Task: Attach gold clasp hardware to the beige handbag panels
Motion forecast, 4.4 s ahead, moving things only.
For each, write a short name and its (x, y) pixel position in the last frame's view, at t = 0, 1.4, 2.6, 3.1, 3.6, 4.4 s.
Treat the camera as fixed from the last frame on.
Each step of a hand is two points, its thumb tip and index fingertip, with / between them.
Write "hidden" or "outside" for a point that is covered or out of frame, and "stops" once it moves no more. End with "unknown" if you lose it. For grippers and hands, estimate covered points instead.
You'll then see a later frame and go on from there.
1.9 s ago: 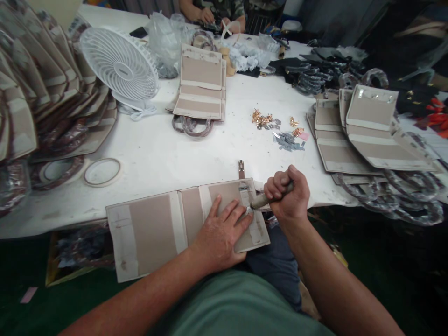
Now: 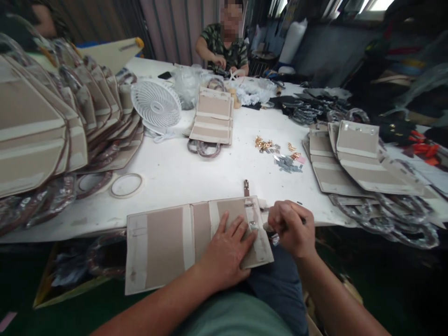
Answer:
beige and brown handbag panel with handles: (198, 243) hidden hidden hidden (332, 333) (274, 236)
small hand tool with wrapped handle: (279, 224) hidden hidden hidden hidden (260, 199)

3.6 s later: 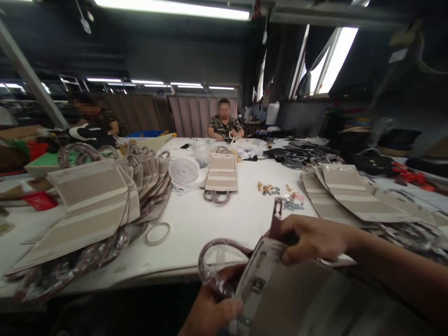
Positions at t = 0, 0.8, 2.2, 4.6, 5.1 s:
beige and brown handbag panel with handles: (315, 299) (288, 266) (286, 267) hidden (246, 248)
small hand tool with wrapped handle: hidden (267, 228) (242, 236) hidden hidden
left hand: (238, 300)/(247, 271) (249, 266)/(250, 269) (248, 265)/(250, 271) unknown
right hand: (290, 254)/(280, 238) (259, 209)/(259, 218) (229, 228)/(241, 245) unknown

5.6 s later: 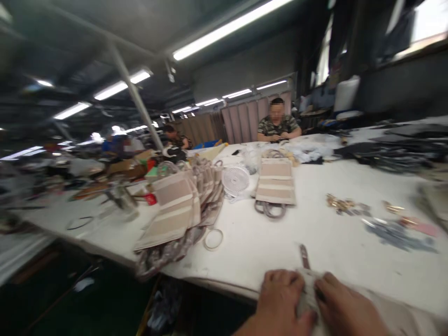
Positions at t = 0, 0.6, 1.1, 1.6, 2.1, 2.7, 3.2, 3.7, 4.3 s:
beige and brown handbag panel with handles: (364, 313) outside outside (384, 327) (379, 325) (388, 334) outside outside outside
small gray metal backing plate: hidden hidden hidden hidden hidden hidden hidden (375, 232) (311, 267)
left hand: (310, 312)/(304, 282) (306, 294)/(305, 269) (303, 293)/(304, 267) (301, 294)/(303, 267) (301, 294)/(303, 268) (300, 295)/(303, 269) (302, 296)/(304, 270) (303, 299)/(303, 271) (310, 305)/(305, 272)
right hand: (324, 295)/(316, 297) (315, 278)/(311, 277) (388, 230)/(390, 226) (378, 232)/(377, 228) (376, 225)/(375, 226) (372, 225)/(371, 227) (370, 227)/(372, 230) (380, 233)/(375, 232) (323, 273)/(323, 276)

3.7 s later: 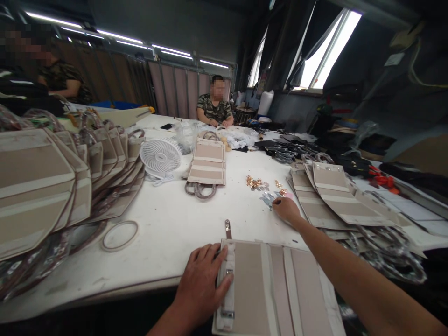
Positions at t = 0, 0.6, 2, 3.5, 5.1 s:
small hand tool with wrapped handle: hidden (249, 237) (272, 236) (240, 241) (230, 233)
small gray metal backing plate: (273, 205) (235, 244) (232, 252) hidden hidden
left hand: (226, 275)/(228, 249) (231, 278)/(229, 250) (231, 277)/(232, 248) (232, 245)/(231, 251) (230, 244)/(228, 249)
right hand: (276, 206)/(273, 205) (243, 246)/(243, 249) (273, 207)/(280, 225) (248, 225)/(251, 247) (221, 227)/(233, 242)

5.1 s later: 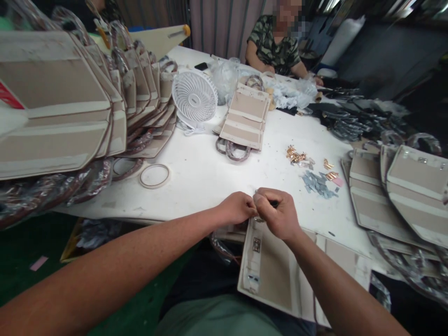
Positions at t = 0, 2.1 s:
left hand: (255, 211)/(252, 215) (259, 203)/(255, 204)

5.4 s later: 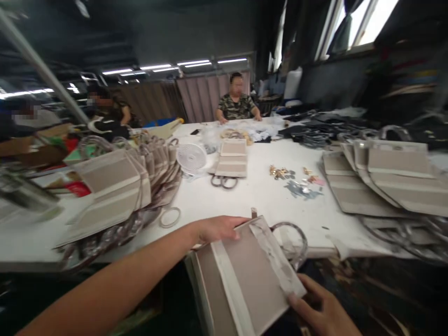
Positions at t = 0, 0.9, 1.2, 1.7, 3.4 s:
beige handbag panel with handles: (242, 275) (231, 250) (225, 248) (227, 242) (215, 236)
small hand tool with wrapped handle: hidden (317, 244) (317, 244) (317, 244) (313, 202)
left hand: (244, 242)/(257, 227) (252, 228)/(256, 220) (256, 238)/(260, 230) (258, 242)/(260, 226) (255, 244)/(257, 228)
right hand: (291, 298)/(281, 287) (282, 246)/(277, 236) (270, 238)/(267, 229) (270, 237)/(265, 227) (295, 186)/(292, 188)

